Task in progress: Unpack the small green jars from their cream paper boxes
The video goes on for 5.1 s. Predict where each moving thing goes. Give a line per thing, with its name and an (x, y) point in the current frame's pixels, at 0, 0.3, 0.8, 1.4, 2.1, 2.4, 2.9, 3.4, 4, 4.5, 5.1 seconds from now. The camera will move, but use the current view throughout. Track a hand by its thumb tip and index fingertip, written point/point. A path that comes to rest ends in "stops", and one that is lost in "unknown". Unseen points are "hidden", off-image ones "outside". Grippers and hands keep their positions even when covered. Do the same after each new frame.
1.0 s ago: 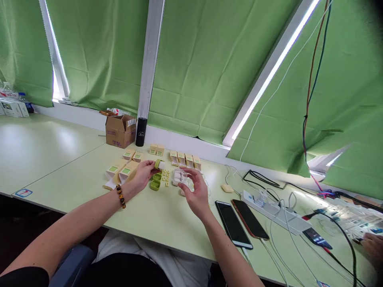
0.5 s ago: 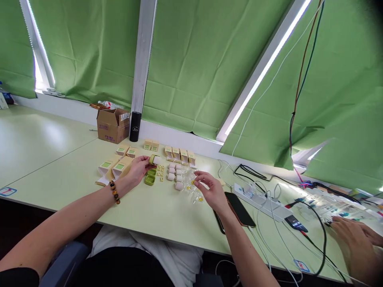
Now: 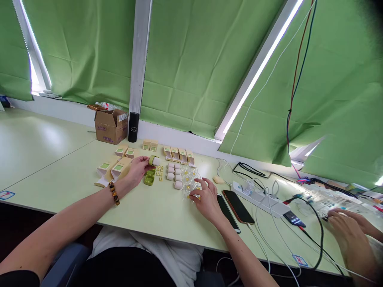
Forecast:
small green jar base: (151, 160) (152, 161) (155, 164) (165, 169) (166, 165) (164, 164) (165, 164) (166, 166) hidden hidden (164, 167)
white rounded jar insert: (156, 161) (157, 161) (161, 165) (166, 164) (163, 164) (162, 165) (161, 165) (163, 167) (162, 169) (162, 168) (159, 166)
left hand: (151, 160)/(151, 159) (154, 161)/(153, 160) (159, 166)/(156, 164) (160, 166)/(159, 160) (162, 172)/(162, 164) (161, 170)/(160, 162) (160, 170)/(164, 164) (161, 171)/(167, 164) (160, 171)/(165, 167) (160, 171)/(164, 169) (158, 168)/(162, 162)
right hand: (193, 195)/(190, 198) (191, 184)/(188, 176) (159, 171)/(161, 159) (162, 170)/(167, 162) (162, 169)/(164, 165) (161, 169)/(171, 158) (165, 167)/(165, 160) (164, 167)/(163, 161) (165, 168)/(161, 162) (165, 167)/(159, 163) (162, 172)/(161, 161)

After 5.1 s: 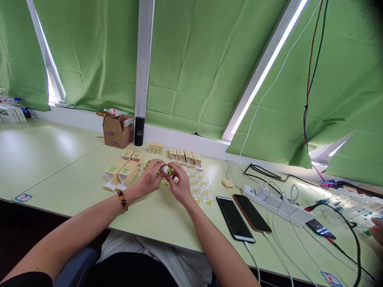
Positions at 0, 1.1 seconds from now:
white rounded jar insert: (165, 169) (157, 160)
left hand: (163, 172)/(168, 166) (156, 158)/(159, 155)

